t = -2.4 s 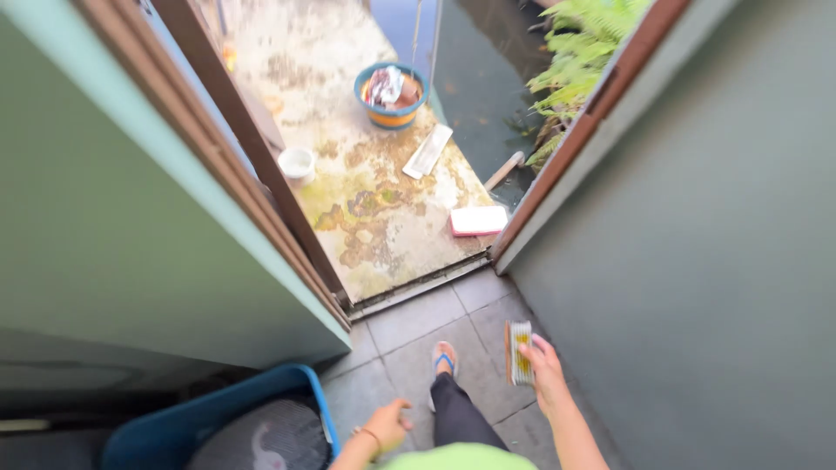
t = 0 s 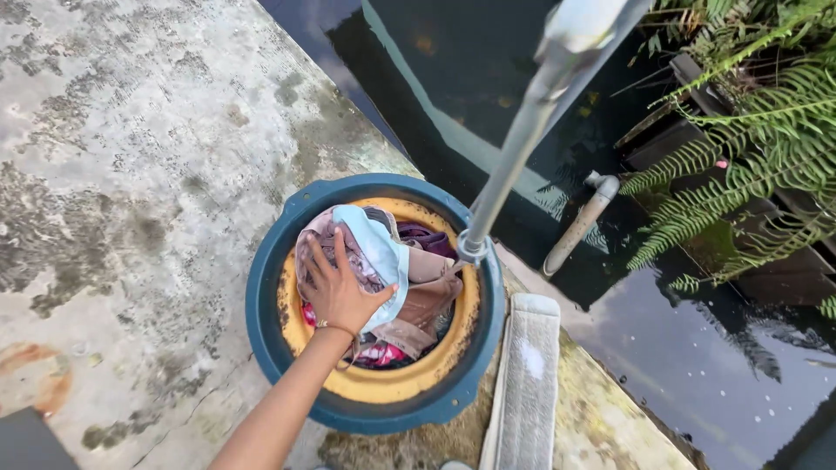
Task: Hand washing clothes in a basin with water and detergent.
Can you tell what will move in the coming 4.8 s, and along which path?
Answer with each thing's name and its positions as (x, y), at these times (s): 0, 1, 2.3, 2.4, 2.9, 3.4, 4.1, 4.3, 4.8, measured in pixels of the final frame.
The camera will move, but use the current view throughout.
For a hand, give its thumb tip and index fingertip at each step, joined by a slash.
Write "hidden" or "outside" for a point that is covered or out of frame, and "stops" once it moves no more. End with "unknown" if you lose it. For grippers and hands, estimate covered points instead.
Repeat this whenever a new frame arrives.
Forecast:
bundle of mixed clothes: (379, 285) (388, 319) (387, 342) (394, 321) (377, 326) (378, 329) (383, 343) (370, 331) (368, 310)
grey plastic tap valve: (472, 247) (425, 253) (471, 294) stops
left hand: (393, 289)/(335, 226) (423, 270)/(409, 256) (404, 301)/(389, 284) (404, 280)/(395, 267) (401, 304)/(382, 285) (408, 315)/(393, 288) (403, 302)/(385, 283) (397, 336)/(399, 299) (385, 316)/(376, 295)
right hand: outside/(613, 440) (414, 284)/(399, 280) (435, 302)/(444, 286) (439, 268)/(441, 256) (415, 345)/(413, 296) (435, 337)/(437, 287) (437, 317)/(434, 289) (451, 360)/(434, 309) (402, 314)/(407, 279)

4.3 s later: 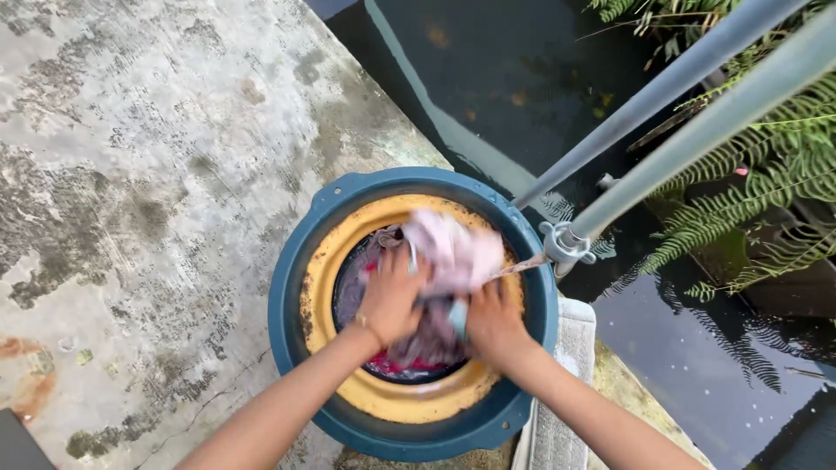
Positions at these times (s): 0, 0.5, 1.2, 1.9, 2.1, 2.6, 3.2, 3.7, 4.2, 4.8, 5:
bundle of mixed clothes: (425, 290) (420, 307) (430, 313) (405, 299) (405, 295) (419, 301) (408, 285) (406, 291) (403, 290) stops
left hand: (419, 310)/(424, 271) (399, 291)/(390, 267) (397, 291)/(390, 279) (450, 256)/(455, 278) (448, 251)/(455, 271) (456, 243)/(446, 257) (438, 243)/(448, 248) (451, 259)/(456, 264) (447, 255)/(450, 274) (457, 239)/(469, 252) (449, 239)/(467, 258)
right hand: (472, 340)/(460, 286) (419, 290)/(426, 254) (445, 248)/(447, 250) (461, 246)/(464, 257) (449, 268)/(451, 269) (488, 237)/(488, 239) (438, 280)/(446, 289) (462, 266)/(475, 287) (467, 264)/(477, 287) (449, 282)/(453, 281) (439, 282)/(454, 294)

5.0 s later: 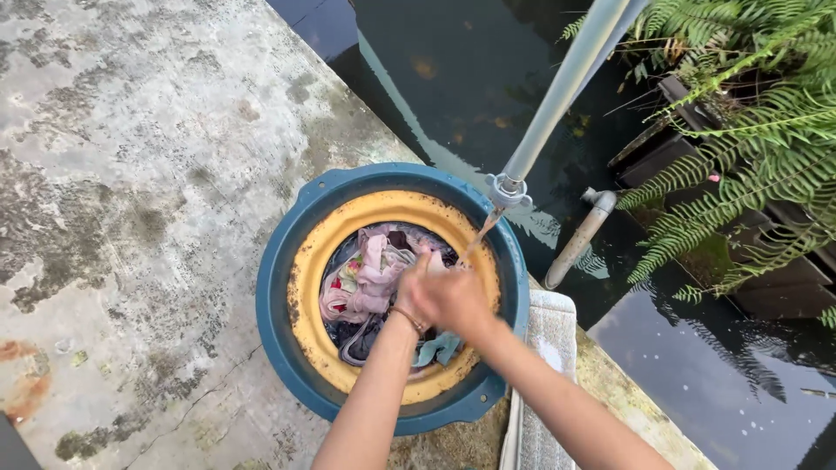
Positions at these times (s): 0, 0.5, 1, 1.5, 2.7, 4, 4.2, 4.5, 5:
bundle of mixed clothes: (384, 292) (407, 286) (401, 322) (401, 315) (405, 324) (404, 318) (402, 317) (405, 328) (401, 311)
left hand: (426, 248)/(444, 265) (420, 334)/(411, 272) (401, 300)/(405, 266) (395, 341)/(397, 307) (405, 330)/(402, 300) (394, 323)/(398, 310) (416, 385)/(411, 319) (388, 306)/(394, 286) (395, 320)/(374, 307)
right hand: (414, 285)/(430, 297) (443, 359)/(419, 282) (422, 300)/(415, 267) (415, 346)/(396, 306) (407, 331)/(413, 302) (436, 322)/(413, 299) (421, 384)/(401, 312) (413, 309)/(413, 289) (415, 313)/(414, 297)

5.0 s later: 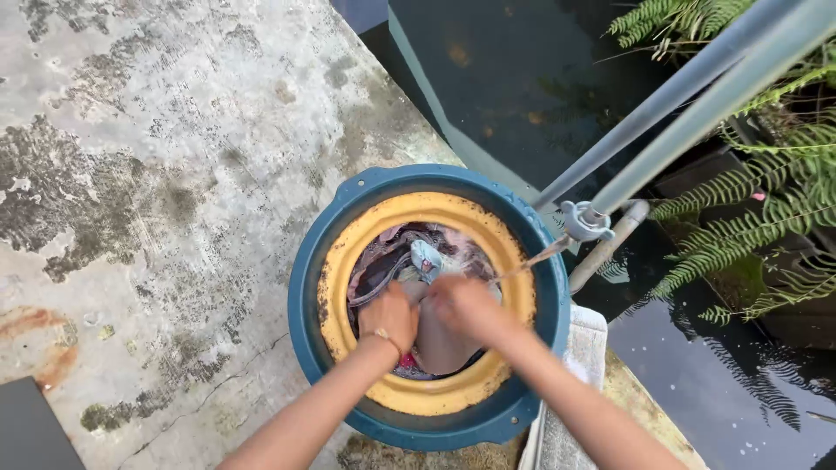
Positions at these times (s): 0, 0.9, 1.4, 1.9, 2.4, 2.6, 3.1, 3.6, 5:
bundle of mixed clothes: (422, 298) (411, 311) (412, 311) (415, 300) (417, 309) (411, 309) (414, 303) (414, 292) (413, 295)
left hand: (414, 306)/(394, 291) (417, 275)/(433, 279) (399, 282)/(385, 294) (412, 298)/(400, 264) (389, 264)/(382, 261) (455, 277)/(449, 249) (469, 292)/(442, 295) (457, 345)/(472, 273) (417, 272)/(410, 254)
right hand: (438, 302)/(437, 285) (424, 295)/(427, 291) (429, 290)/(444, 256) (423, 337)/(429, 285) (445, 310)/(442, 265) (488, 267)/(477, 274) (530, 279)/(511, 278) (534, 277)/(551, 244) (542, 275)/(558, 244)

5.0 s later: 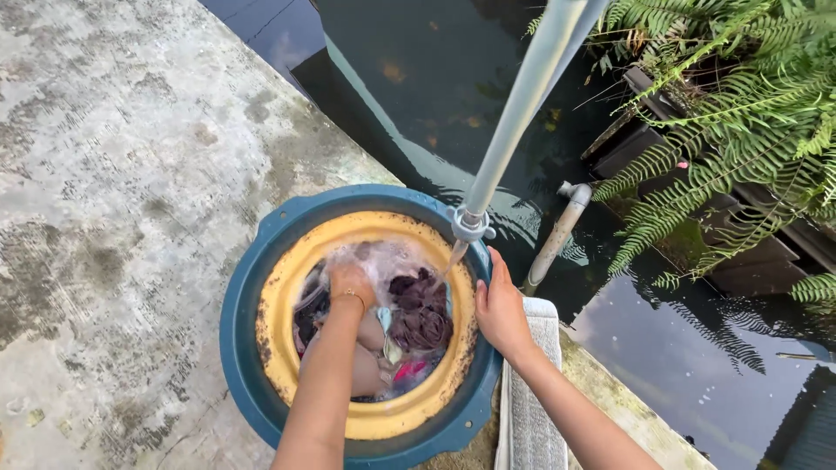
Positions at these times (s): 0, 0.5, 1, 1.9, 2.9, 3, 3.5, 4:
bundle of mixed clothes: (376, 319) (382, 328) (362, 318) (355, 351) (286, 409) (292, 414) (313, 402) (308, 410)
left hand: (376, 294)/(366, 278) (393, 356)/(385, 294) (388, 314)/(396, 256) (372, 338)/(377, 317) (365, 281)/(385, 295) (374, 288)/(381, 303) (338, 311)/(326, 301) (305, 307)/(293, 296)
right hand: (481, 280)/(491, 246) (473, 279)/(484, 244) (473, 283)/(485, 249) (453, 297)/(461, 254) (363, 270)/(372, 277) (383, 258)/(389, 249) (368, 378)/(351, 355) (390, 310)/(384, 273)

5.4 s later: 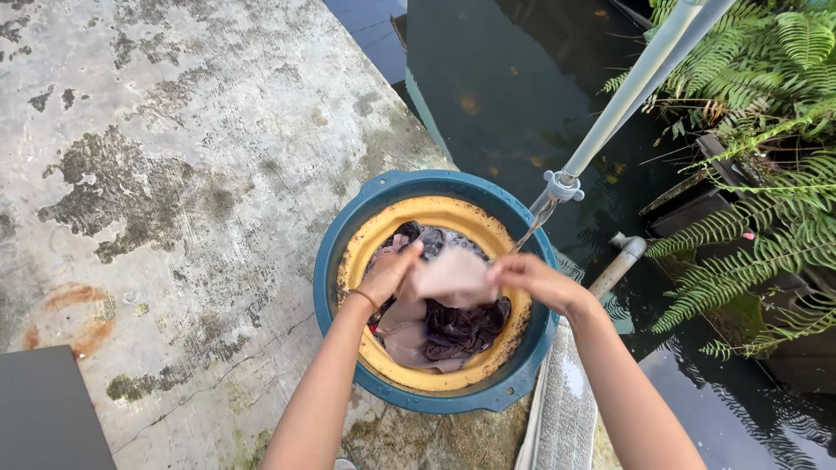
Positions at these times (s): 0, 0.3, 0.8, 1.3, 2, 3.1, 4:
pale pinkish-beige garment: (451, 277) (444, 312) (442, 276) (446, 293) (444, 295) (437, 311) (443, 294)
left hand: (416, 249)/(421, 268) (442, 324)/(422, 330) (449, 275)/(466, 240) (440, 246)/(472, 260) (459, 251)/(482, 272) (461, 268)/(473, 281) (478, 253)/(493, 271)
right hand: (491, 278)/(484, 284) (466, 318)/(477, 335) (473, 286)/(465, 295) (465, 248)/(464, 261) (471, 241)/(473, 258) (446, 273)/(454, 286) (473, 261)/(480, 263)

